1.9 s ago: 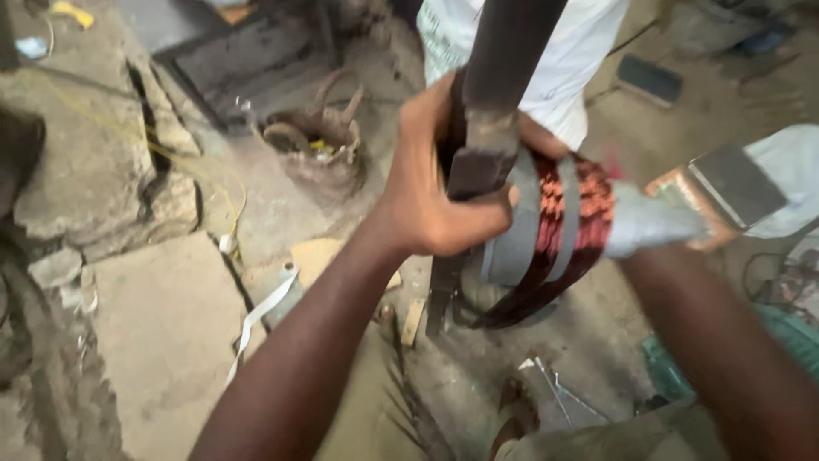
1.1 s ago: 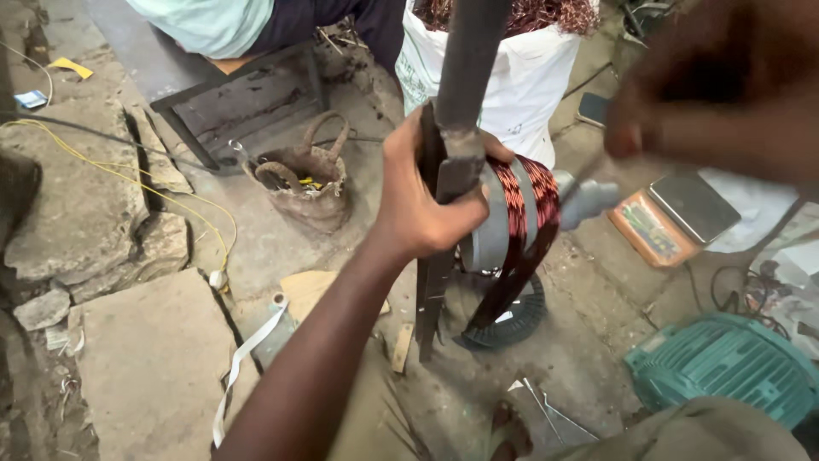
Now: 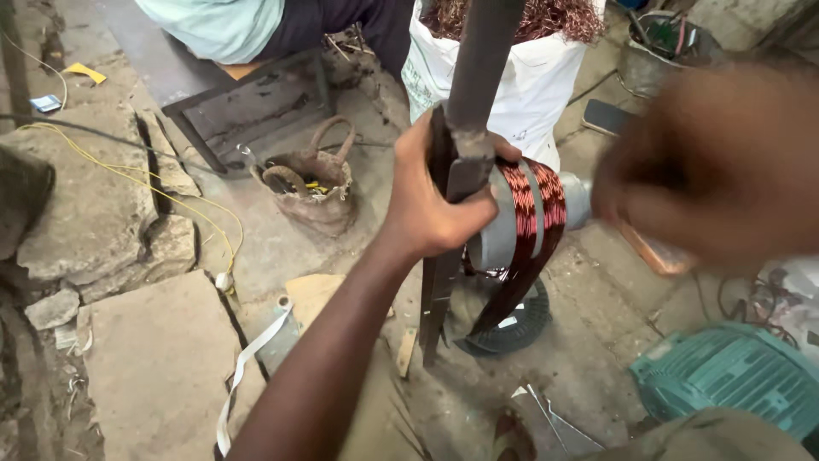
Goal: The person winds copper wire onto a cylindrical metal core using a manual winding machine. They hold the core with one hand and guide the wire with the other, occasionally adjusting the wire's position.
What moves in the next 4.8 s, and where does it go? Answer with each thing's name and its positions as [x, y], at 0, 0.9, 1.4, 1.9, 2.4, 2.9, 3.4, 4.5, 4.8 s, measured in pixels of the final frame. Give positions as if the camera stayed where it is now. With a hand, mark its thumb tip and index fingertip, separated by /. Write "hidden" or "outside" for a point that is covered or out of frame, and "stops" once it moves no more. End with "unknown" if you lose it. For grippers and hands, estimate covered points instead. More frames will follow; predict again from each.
metal winding jig with stepped grey core and copper coils: [499, 211] [495, 221] [492, 230] [482, 223] [478, 209] [469, 232] [470, 229] [456, 237] [451, 217]
strand of copper wire: hidden [468, 346] [532, 150] [549, 200] [565, 251] hidden hidden hidden hidden
left hand: [487, 189]/[487, 132] [477, 188]/[479, 136] [479, 208]/[481, 144] [468, 192]/[452, 143] [466, 176]/[450, 134] [453, 216]/[452, 148] [448, 204]/[451, 145] [440, 217]/[442, 145] [427, 195]/[430, 143]
right hand: [641, 213]/[632, 226] [481, 360]/[476, 355] [540, 142]/[549, 139] [459, 333]/[456, 333] [621, 242]/[620, 247] [451, 209]/[445, 217] [468, 317]/[462, 319] [459, 218]/[444, 218] [462, 352]/[458, 348]

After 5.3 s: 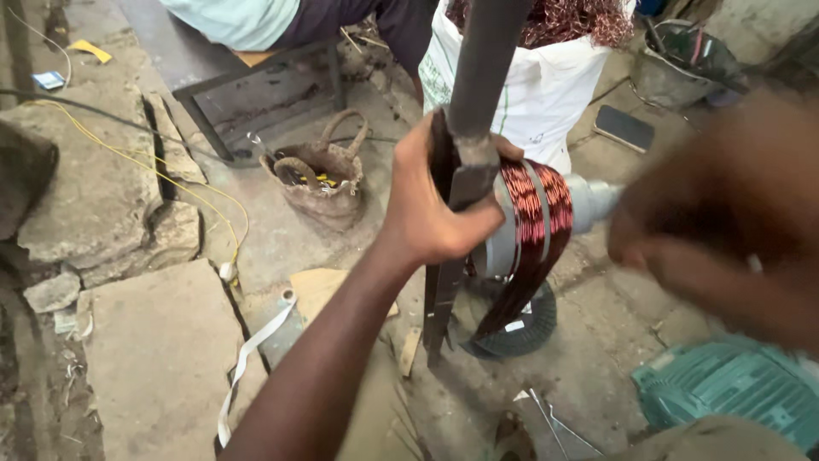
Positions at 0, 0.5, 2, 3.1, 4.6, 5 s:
metal winding jig with stepped grey core and copper coils: [503, 220] [499, 249] [494, 233] [485, 263] [495, 240] [482, 246]
left hand: [499, 195]/[495, 140] [477, 235]/[492, 158] [471, 215]/[487, 144] [474, 247]/[470, 189] [477, 231]/[480, 160] [464, 238]/[460, 183]
right hand: [650, 256]/[656, 272] [467, 249]/[457, 251] [471, 333]/[468, 335] [469, 213]/[465, 220] [500, 189]/[486, 187] [500, 191]/[476, 195]

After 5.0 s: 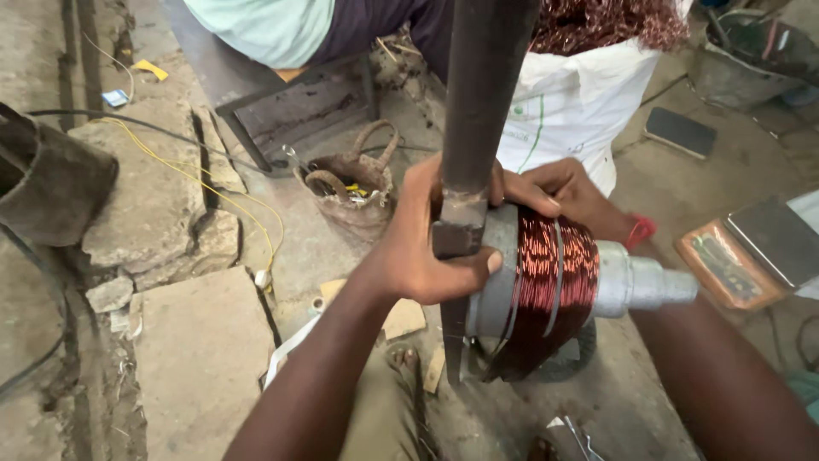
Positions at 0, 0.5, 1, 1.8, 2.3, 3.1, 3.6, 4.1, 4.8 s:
metal winding jig with stepped grey core and copper coils: [502, 271] [504, 277] [475, 283] [538, 241] [529, 230] [538, 260] [527, 283] [530, 235] [563, 244]
strand of copper wire: hidden hidden hidden hidden [589, 334] hidden hidden hidden [632, 246]
left hand: [482, 261]/[479, 203] [486, 286]/[548, 153] [457, 282]/[516, 190] [531, 211]/[553, 142] [517, 200]/[533, 152] [528, 242]/[547, 170] [522, 266]/[554, 182] [515, 197]/[526, 153] [563, 215]/[562, 165]
right hand: [529, 207]/[504, 210] [504, 232]/[487, 198] [494, 222]/[483, 216] [498, 350]/[492, 347] [668, 341]/[665, 349] [635, 201]/[628, 183] [532, 207]/[524, 207] [502, 358]/[498, 354] [686, 247]/[689, 251]

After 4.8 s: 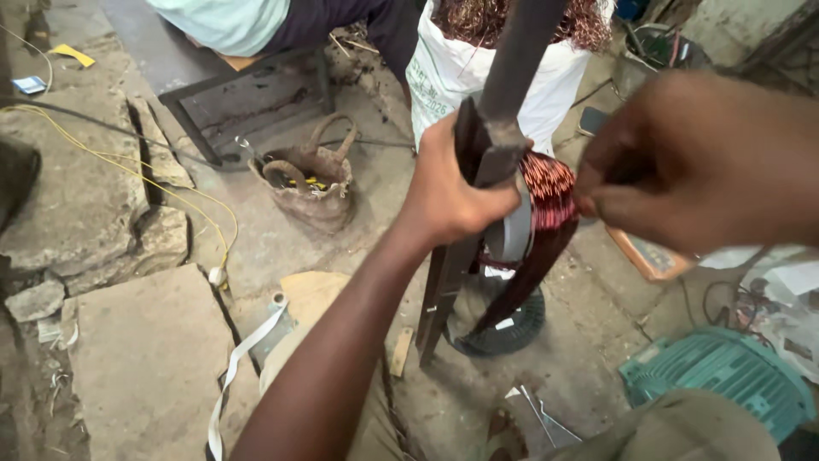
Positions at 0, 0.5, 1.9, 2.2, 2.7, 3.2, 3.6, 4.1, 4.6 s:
metal winding jig with stepped grey core and copper coils: [516, 211] [491, 242] [455, 318] [448, 323] [457, 324] [476, 320] stops
strand of copper wire: [572, 211] [526, 202] [499, 256] [583, 255] [543, 255] [611, 260] [609, 269] [574, 260] [637, 275]
left hand: [515, 184]/[512, 140] [479, 235]/[494, 164] [445, 330]/[461, 269] [444, 346]/[457, 276] [444, 341]/[463, 272] [459, 336]/[477, 266] [456, 334]/[479, 267] [458, 333]/[477, 265] [460, 339]/[474, 272]
right hand: [615, 208]/[617, 213] [525, 196]/[541, 186] [513, 250]/[493, 232] [636, 207]/[603, 181] [565, 245]/[577, 247] [637, 245]/[684, 228] [662, 291]/[674, 287] [586, 270]/[614, 245] [709, 264]/[715, 247]

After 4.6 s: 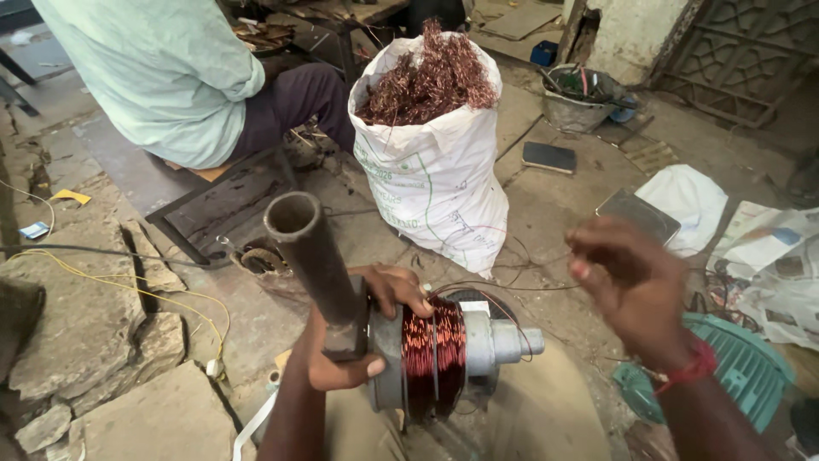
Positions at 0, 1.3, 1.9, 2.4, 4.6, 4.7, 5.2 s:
strand of copper wire: [531, 286] [489, 282] [530, 281] [584, 284] [569, 282] [554, 288] [472, 272]
right hand: [579, 265]/[577, 251] [500, 251]/[492, 266] [553, 236]/[550, 240] [678, 185]/[674, 183] outside outside [485, 292]/[480, 240]

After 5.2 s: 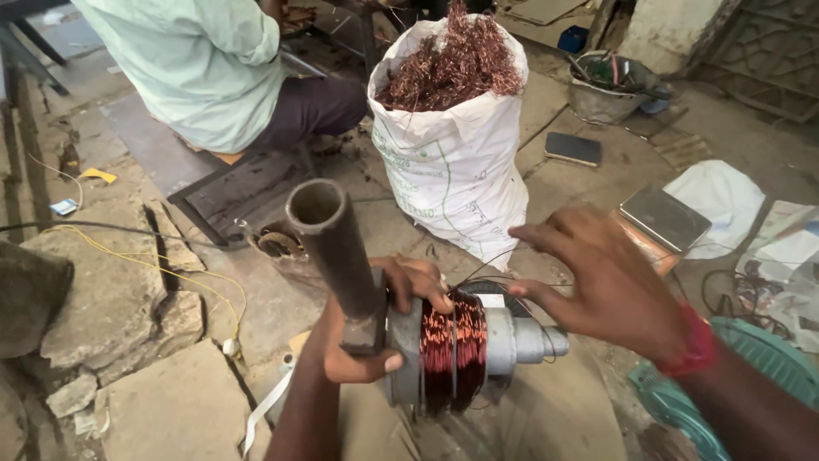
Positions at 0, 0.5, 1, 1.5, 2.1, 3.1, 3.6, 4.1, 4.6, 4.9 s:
metal winding jig with stepped grey core and copper coils: [408, 348] [408, 347] [414, 350] [415, 351] [335, 341] [400, 256] [424, 226] [437, 260] [408, 287] [395, 293]
strand of copper wire: [493, 262] [486, 284] [513, 276] [470, 271] hidden [467, 382] [480, 351] [458, 189] [478, 239] hidden
left hand: [393, 361]/[397, 306] [393, 365]/[397, 313] [396, 364]/[404, 307] [397, 363]/[405, 315] [327, 354]/[330, 305] [383, 235]/[380, 202] [411, 199]/[400, 170] [424, 243]/[429, 205] [399, 282]/[399, 242] [382, 289]/[383, 248]
right hand: [507, 284]/[502, 230] [511, 311]/[499, 294] [551, 291]/[547, 300] [478, 246]/[478, 248] [410, 306]/[407, 308] [498, 401]/[501, 401] [506, 357]/[513, 354] [469, 168]/[470, 167] [441, 225]/[438, 234] [415, 267]/[409, 271]

